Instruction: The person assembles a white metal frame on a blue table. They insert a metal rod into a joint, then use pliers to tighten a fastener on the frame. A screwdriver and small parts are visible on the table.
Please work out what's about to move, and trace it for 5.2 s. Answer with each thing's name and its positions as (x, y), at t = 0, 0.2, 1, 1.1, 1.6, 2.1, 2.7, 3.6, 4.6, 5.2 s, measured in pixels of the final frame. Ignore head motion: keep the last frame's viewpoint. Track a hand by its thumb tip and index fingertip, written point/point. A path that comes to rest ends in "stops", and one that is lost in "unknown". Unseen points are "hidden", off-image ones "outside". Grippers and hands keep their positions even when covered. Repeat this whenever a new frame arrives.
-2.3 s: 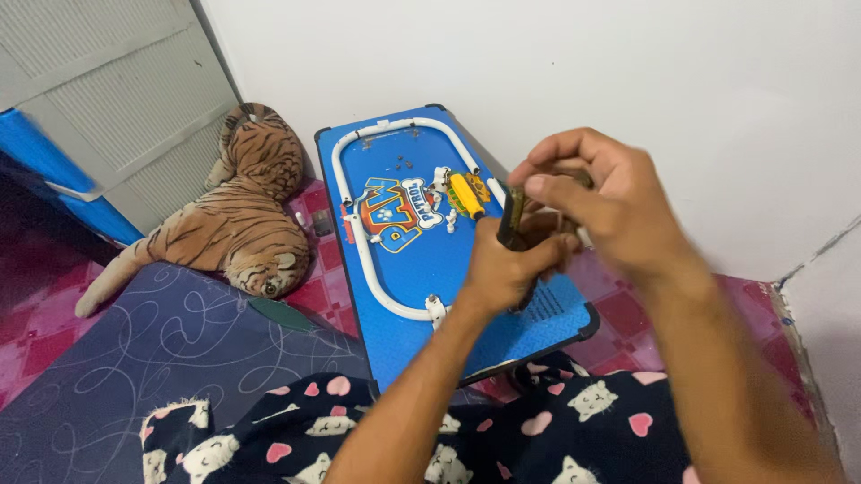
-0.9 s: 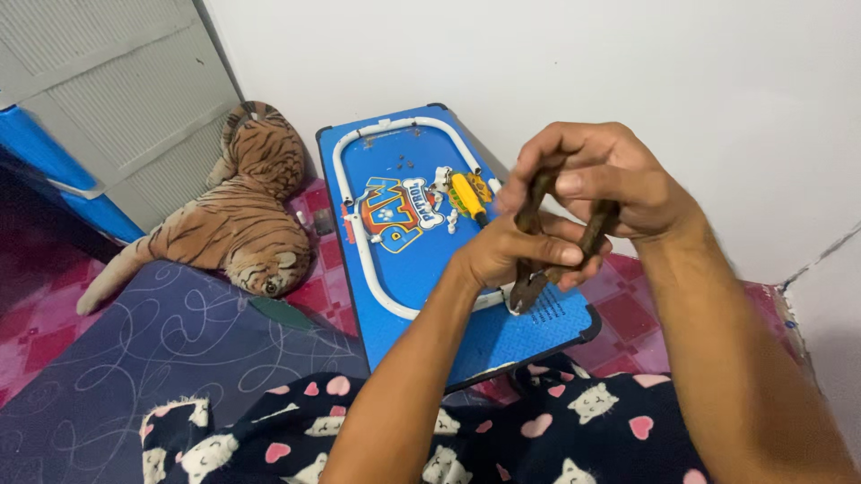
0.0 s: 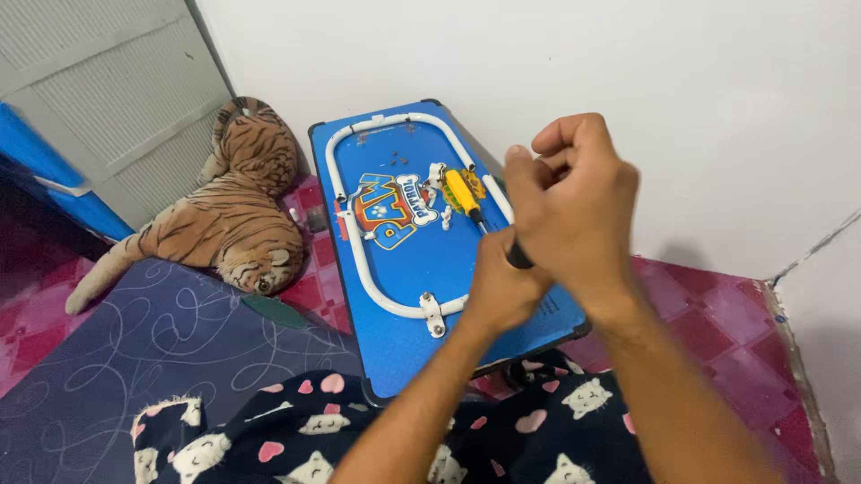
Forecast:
dark rusty pliers: (525, 245) (526, 236) (555, 175) (552, 186) (537, 243) (526, 245) (527, 229) (553, 182) (523, 248) (564, 189)
left hand: (569, 259)/(564, 248) (558, 252)/(563, 246) (586, 259)/(559, 216) (582, 247)/(561, 221) (571, 254)/(572, 245) (576, 292)/(563, 234) (573, 248)/(563, 230) (593, 254)/(552, 205) (568, 278)/(567, 241) (591, 251)/(568, 221)
right hand: (525, 154)/(545, 152) (519, 193)/(512, 165) (521, 151)/(536, 128) (520, 155)/(534, 135) (545, 190)/(511, 176) (537, 158)/(543, 152) (536, 181)/(524, 160) (525, 157)/(543, 147) (520, 155)/(532, 149) (531, 167)/(554, 152)

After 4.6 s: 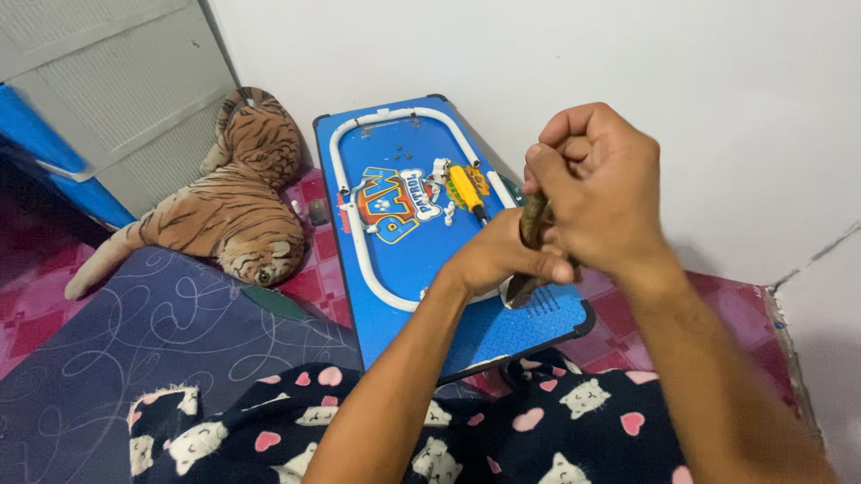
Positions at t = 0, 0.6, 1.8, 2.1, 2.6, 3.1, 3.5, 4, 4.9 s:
dark rusty pliers: (533, 242) (577, 184) (565, 174) (575, 175) (538, 238) (542, 242) (544, 242) (536, 242) (543, 222)
left hand: (577, 273)/(575, 237) (600, 247)/(578, 217) (592, 270)/(557, 207) (586, 235)/(568, 219) (571, 233)/(576, 237) (569, 238)/(567, 242) (573, 238)/(572, 239) (578, 262)/(569, 227) (565, 240)/(563, 240)
right hand: (534, 148)/(546, 142) (545, 160)/(569, 145) (546, 148)/(559, 125) (539, 157)/(569, 124) (558, 181)/(538, 165) (563, 211)/(525, 177) (557, 213)/(516, 183) (553, 188)/(524, 179) (507, 206)/(553, 157)

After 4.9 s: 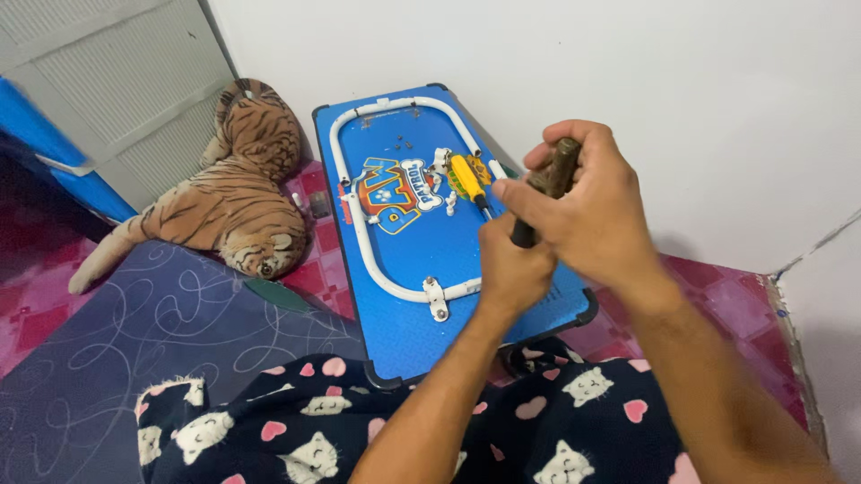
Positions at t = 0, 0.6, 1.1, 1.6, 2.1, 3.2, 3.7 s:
dark rusty pliers: (541, 204) (544, 224) (539, 222) (569, 168) (541, 216) (536, 205) (553, 197)
left hand: (563, 223)/(561, 223) (581, 236)/(583, 240) (586, 266)/(545, 181) (582, 222)/(558, 195) (579, 220)/(579, 220) (603, 221)/(529, 175) (574, 227)/(563, 209)
right hand: (504, 187)/(550, 137) (580, 179)/(528, 177) (558, 147)/(571, 133) (550, 145)/(571, 136) (563, 143)/(549, 123) (552, 143)/(578, 134) (524, 167)/(570, 135)

